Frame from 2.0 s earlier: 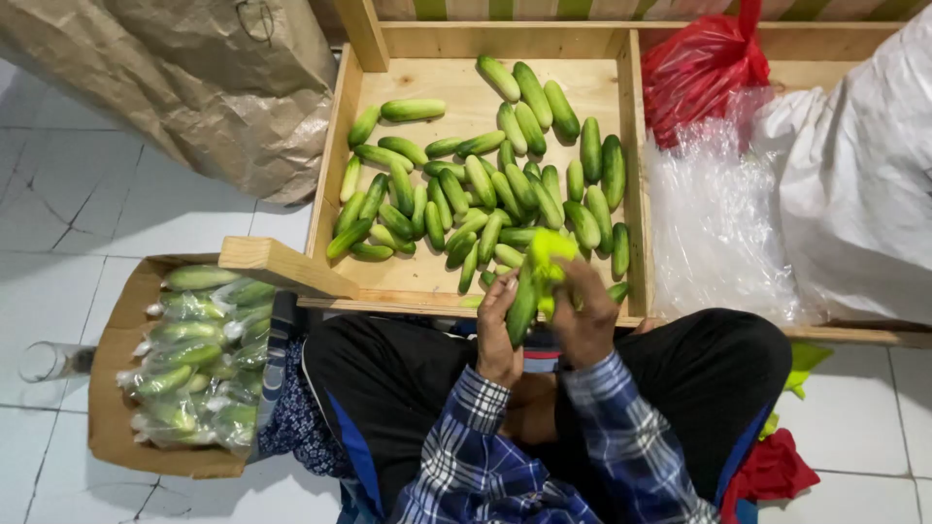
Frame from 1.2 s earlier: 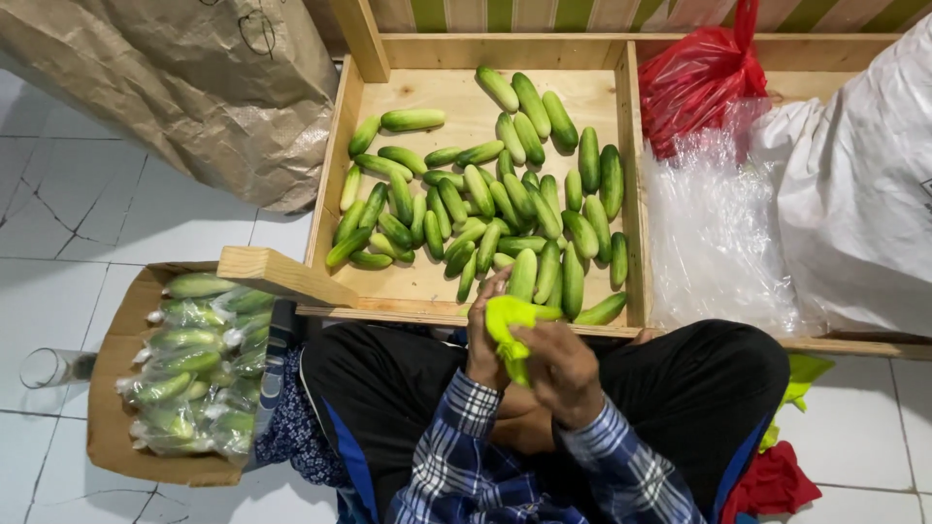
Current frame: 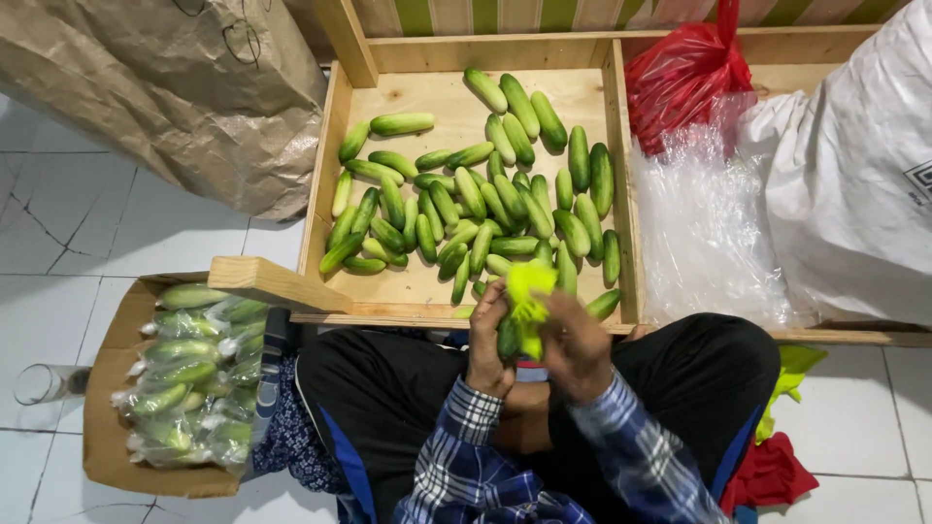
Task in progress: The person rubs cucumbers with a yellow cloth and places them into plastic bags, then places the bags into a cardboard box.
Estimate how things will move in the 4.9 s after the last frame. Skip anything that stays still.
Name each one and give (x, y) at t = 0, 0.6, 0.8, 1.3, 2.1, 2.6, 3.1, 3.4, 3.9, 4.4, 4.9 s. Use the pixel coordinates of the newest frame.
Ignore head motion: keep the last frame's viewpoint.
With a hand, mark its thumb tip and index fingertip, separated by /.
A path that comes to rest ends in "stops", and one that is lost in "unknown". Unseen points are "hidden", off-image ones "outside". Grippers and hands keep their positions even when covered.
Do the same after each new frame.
yellow cloth: (530, 297) (509, 332) (548, 286) (547, 284) (516, 350) stops
green cucumber: (510, 323) (524, 296) (517, 317) (516, 321) (503, 304) (540, 282) (623, 249) (635, 256) (627, 267) (628, 255) (541, 239)
clear plastic bag: hidden hidden hidden hidden hidden hidden hidden hidden (689, 208) (694, 203) (563, 202)
left hand: (509, 292)/(519, 276) (492, 291)/(508, 266) (509, 293)/(521, 272) (512, 298)/(522, 281) (490, 286)/(499, 273) (532, 269)/(534, 258) (622, 232)/(623, 226) (634, 242)/(634, 236) (638, 256)/(631, 252) (633, 240)/(632, 236) (533, 229)/(545, 223)
right hand: (544, 314)/(533, 300) (533, 353)/(514, 337) (561, 294)/(555, 275) (565, 286)/(554, 265) (522, 348)/(512, 338) (615, 272)/(613, 260) (665, 230)/(685, 216) (677, 230)/(696, 216) (691, 218)/(696, 220) (688, 212)/(703, 203) (593, 266)/(591, 247)

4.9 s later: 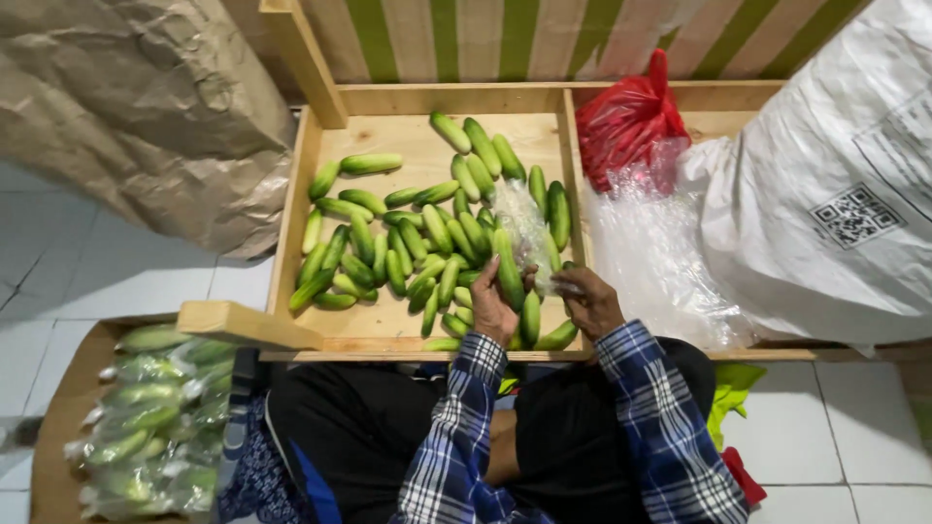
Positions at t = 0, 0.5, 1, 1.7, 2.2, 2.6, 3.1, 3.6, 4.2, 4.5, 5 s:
green cucumber: (508, 268) (487, 300) (529, 311) (527, 287) (530, 293) (522, 288) (509, 277) (507, 295) (498, 284) (484, 310) (478, 312)
clear plastic bag: (527, 233) (487, 246) (452, 285) (482, 267) (465, 292) (474, 292) (476, 294) (481, 295) (486, 293) (483, 297) (474, 298)
left hand: (501, 259)/(512, 252) (478, 293)/(481, 273) (445, 289)/(448, 281) (488, 301)/(474, 289) (453, 292)/(460, 304) (451, 302)/(463, 294) (456, 290)/(459, 284) (468, 279)/(469, 279) (478, 274)/(482, 272) (463, 273)/(469, 273) (441, 281)/(440, 282)
right hand: (558, 292)/(554, 274) (480, 293)/(485, 285) (542, 275)/(518, 291) (494, 304)/(519, 289) (493, 296)/(507, 286) (499, 299)/(505, 284) (488, 293)/(504, 255) (513, 314)/(503, 273) (502, 300)/(499, 265) (491, 311)/(490, 293) (495, 279)/(499, 285)

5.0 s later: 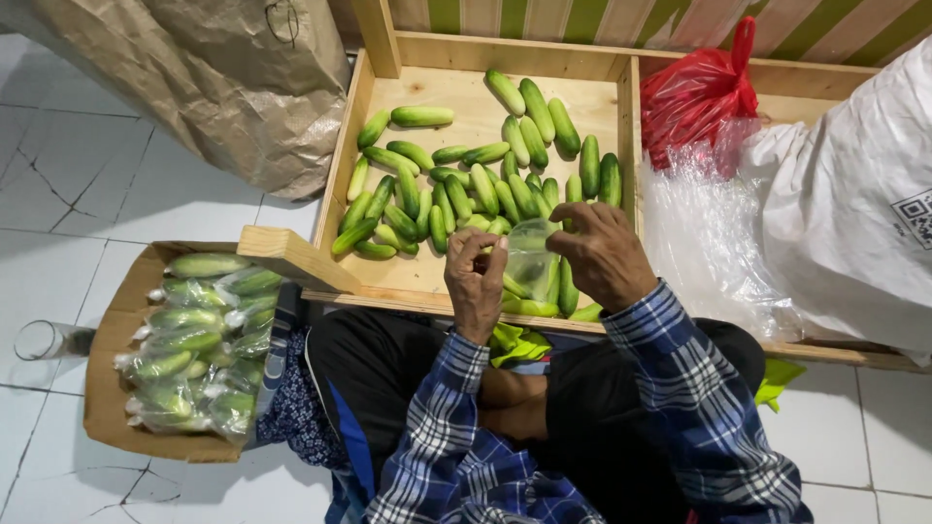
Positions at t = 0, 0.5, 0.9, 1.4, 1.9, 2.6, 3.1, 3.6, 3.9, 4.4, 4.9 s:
green cucumber: (534, 274) (533, 260) (538, 268) (530, 269) (539, 268) (540, 287) (541, 293) (542, 294) (538, 299) (536, 300) (521, 315)
clear plastic bag: (532, 259) (533, 255) (538, 265) (530, 266) (539, 265) (540, 283) (543, 287) (545, 287) (538, 296) (538, 296) (523, 310)
left hand: (501, 237)/(500, 239) (521, 249)/(515, 249) (527, 251)/(513, 254) (509, 250)/(507, 244) (527, 245)/(523, 240) (543, 251)/(550, 246) (555, 274)/(557, 264) (547, 275)/(548, 266) (545, 274)/(553, 269) (543, 280)/(541, 271) (545, 284)/(553, 273)
right hand: (555, 242)/(558, 250) (553, 258)/(568, 252) (561, 249)/(571, 237) (555, 253)/(563, 244) (560, 251)/(566, 244) (549, 262)/(556, 246) (548, 274)/(554, 258) (550, 274)/(556, 268) (545, 290)/(557, 266) (545, 288)/(552, 277) (539, 297)/(543, 276)

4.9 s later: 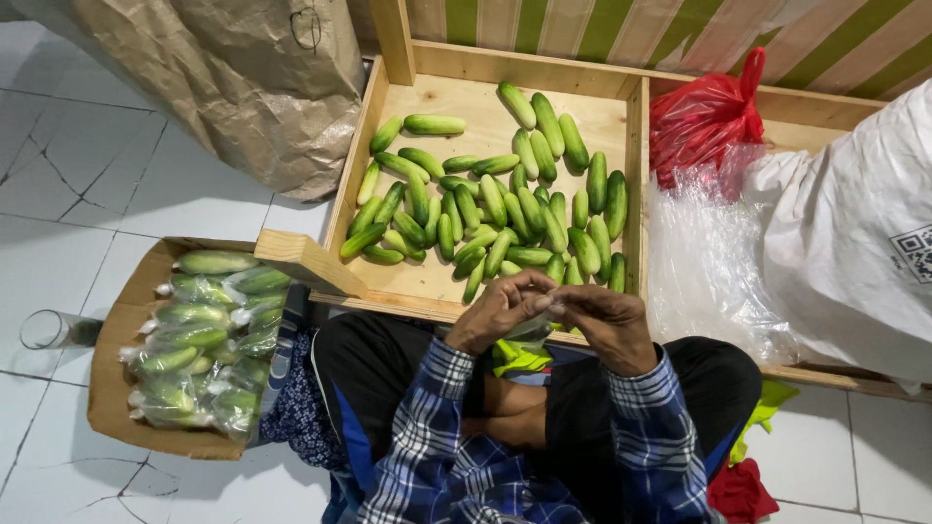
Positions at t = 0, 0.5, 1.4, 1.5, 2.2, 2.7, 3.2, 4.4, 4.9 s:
green cucumber: (527, 326) (514, 343) (537, 353) (535, 354) (533, 342) (536, 291) (522, 274) (487, 281) (531, 235)
clear plastic bag: (530, 322) (517, 337) (539, 353) (537, 354) (535, 345) (537, 288) (527, 275) (490, 282) (531, 237)
left hand: (552, 298)/(560, 287) (552, 310)/(551, 298) (545, 286)/(546, 282) (546, 289)/(547, 284) (548, 286)/(543, 288) (541, 270)/(547, 264) (525, 267)/(559, 271) (511, 276)/(518, 263) (509, 288)/(507, 282)
right hand: (546, 309)/(551, 289) (556, 298)/(559, 288) (552, 293)/(557, 270) (554, 291)/(556, 275) (549, 291)/(553, 277) (554, 268)/(558, 260) (561, 281)/(561, 274) (543, 301)/(541, 296) (516, 307)/(517, 302)

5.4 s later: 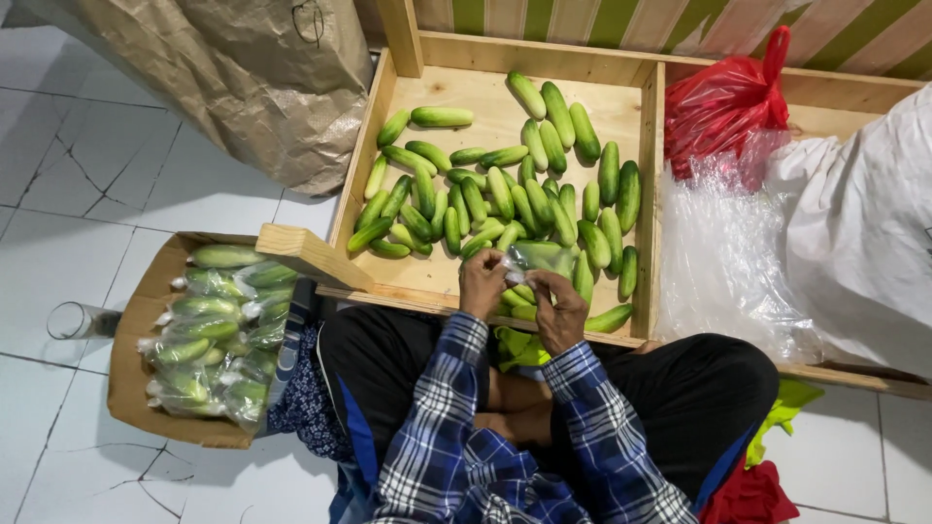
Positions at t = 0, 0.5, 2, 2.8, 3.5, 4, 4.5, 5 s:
green cucumber: (542, 259) (523, 262) (522, 293) (524, 298) (519, 302) (516, 295) (501, 294) (423, 318)
clear plastic bag: (539, 261) (523, 259) (522, 287) (524, 293) (519, 295) (516, 288) (498, 288) (419, 310)
left hand: (508, 265)/(510, 259) (507, 273)/(517, 255) (519, 276)/(527, 262) (515, 282)/(523, 275) (513, 283)/(512, 277) (505, 276)/(509, 275) (478, 278)/(483, 280) (368, 303)/(374, 298)
right hand: (529, 279)/(529, 275) (520, 278)/(513, 271) (517, 278)/(520, 269) (529, 285)/(527, 281) (522, 291)/(519, 281) (513, 283)/(515, 270) (507, 275)/(524, 258) (441, 318)/(444, 297)

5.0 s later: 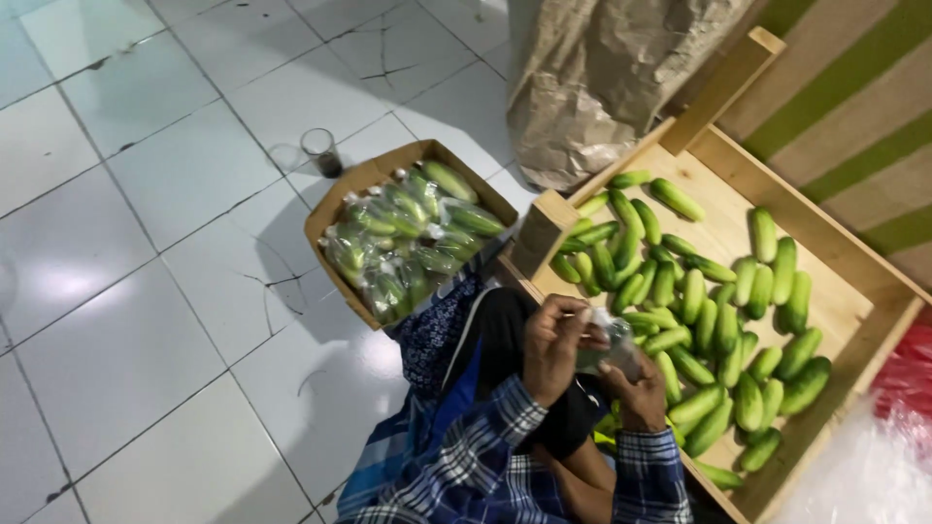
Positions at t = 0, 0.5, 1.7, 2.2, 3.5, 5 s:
yellow cloth: (607, 426) (607, 426) (607, 426) (607, 426) (607, 426) (683, 461)
green cucumber: (606, 355) (463, 273) (447, 251) (467, 254) stops
clear plastic bag: (609, 346) (464, 270) (447, 250) (467, 253) stops
green cucumber: (696, 406) (696, 406) (696, 406) (696, 406) (694, 403) (681, 385)
left hand: (586, 311)/(588, 311) (421, 247)/(421, 249) (437, 229)/(423, 201) (445, 239)/(442, 223) (680, 383)/(683, 376) (686, 358)/(691, 342)
right hand: (596, 363)/(608, 348) (476, 279)/(483, 279) (457, 247)/(454, 234) (480, 275)/(479, 262) (679, 398)/(705, 402) (707, 478)/(720, 472)

